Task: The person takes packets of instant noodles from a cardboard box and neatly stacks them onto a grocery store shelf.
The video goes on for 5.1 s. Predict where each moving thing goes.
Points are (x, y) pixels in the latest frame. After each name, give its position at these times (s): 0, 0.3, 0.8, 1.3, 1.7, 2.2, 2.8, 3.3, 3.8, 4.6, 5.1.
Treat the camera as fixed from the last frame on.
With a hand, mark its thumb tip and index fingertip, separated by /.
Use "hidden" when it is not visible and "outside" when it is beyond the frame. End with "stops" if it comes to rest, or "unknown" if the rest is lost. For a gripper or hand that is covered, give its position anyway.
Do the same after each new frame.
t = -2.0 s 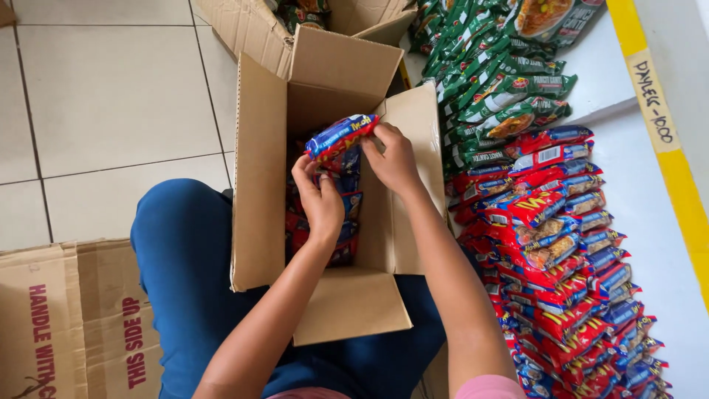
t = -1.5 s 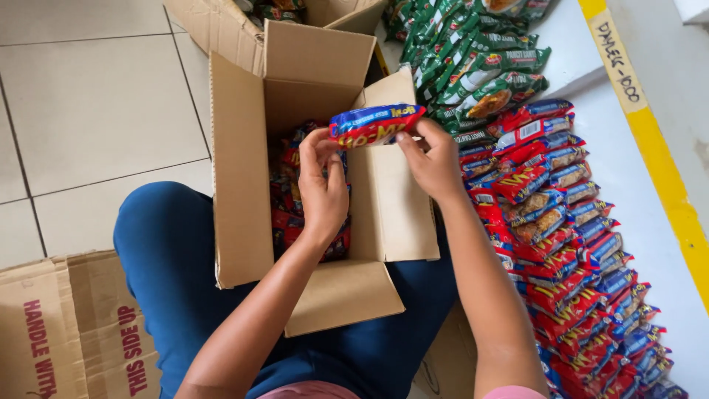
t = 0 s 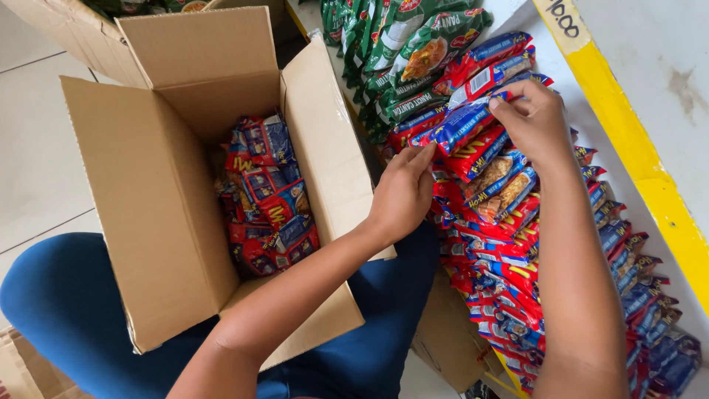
red and blue noodle packet: (460, 126) (459, 129) (449, 130) (442, 129) (378, 137) stops
red and blue noodle packet: (266, 186) (266, 186) (266, 186) (266, 186) (266, 186) (265, 186) (265, 186) (261, 192) (268, 196) (257, 193) (243, 183)
left hand: (426, 170)/(434, 142) (422, 174)/(429, 144) (424, 174)/(425, 145) (406, 172)/(409, 143) (283, 162)/(280, 143) (266, 194)/(269, 194) (261, 207)/(253, 208) (261, 209)/(248, 208) (266, 216)/(244, 208) (238, 204)/(242, 204) (214, 198)/(233, 203)
right hand: (493, 102)/(498, 99) (489, 110)/(493, 101) (484, 112)/(492, 107) (484, 111)/(488, 100) (368, 125)/(363, 109) (256, 192)/(247, 185) (268, 205)/(260, 194) (264, 199)/(257, 192) (252, 183)/(251, 178) (264, 185)/(248, 176) (257, 173)/(237, 165)

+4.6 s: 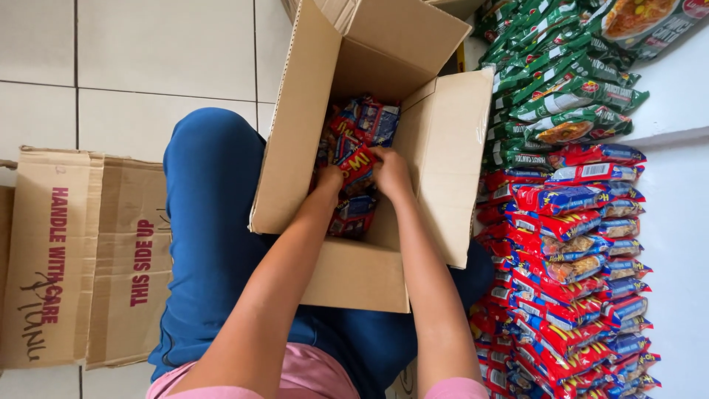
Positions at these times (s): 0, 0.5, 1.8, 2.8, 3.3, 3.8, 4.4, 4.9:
red and blue noodle packet: (354, 163) (372, 154) (595, 211) (564, 212) (560, 205) (577, 212) (564, 204) (564, 204)
left hand: (337, 164)/(334, 164) (341, 152)/(348, 165) (588, 232)/(579, 223) (565, 247)/(561, 218) (561, 241)/(561, 213) (549, 220)/(553, 197) (380, 150)/(382, 141) (327, 149)/(333, 159)
right hand: (381, 165)/(370, 148) (411, 159)/(400, 143) (642, 211)/(631, 229) (613, 214)/(625, 218) (608, 213)/(618, 216) (645, 216)/(650, 217) (419, 166)/(414, 162) (354, 151)/(352, 139)

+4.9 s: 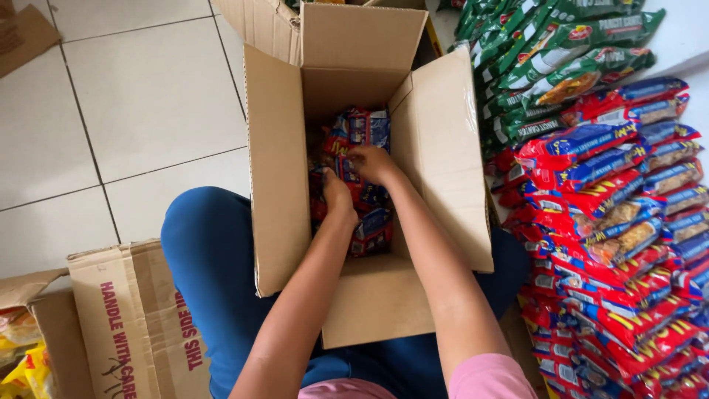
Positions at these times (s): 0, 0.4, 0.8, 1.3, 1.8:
red and blue noodle packet: (348, 173) (354, 173) (361, 171) (362, 168) (365, 159)
left hand: (326, 166)/(337, 173) (328, 148)/(334, 154) (341, 147)/(340, 153) (344, 152)/(340, 161) (339, 138)/(339, 142)
right hand: (353, 160)/(348, 150) (348, 198)/(354, 191) (347, 205)/(347, 201) (363, 198)/(367, 180) (382, 184)/(383, 164)

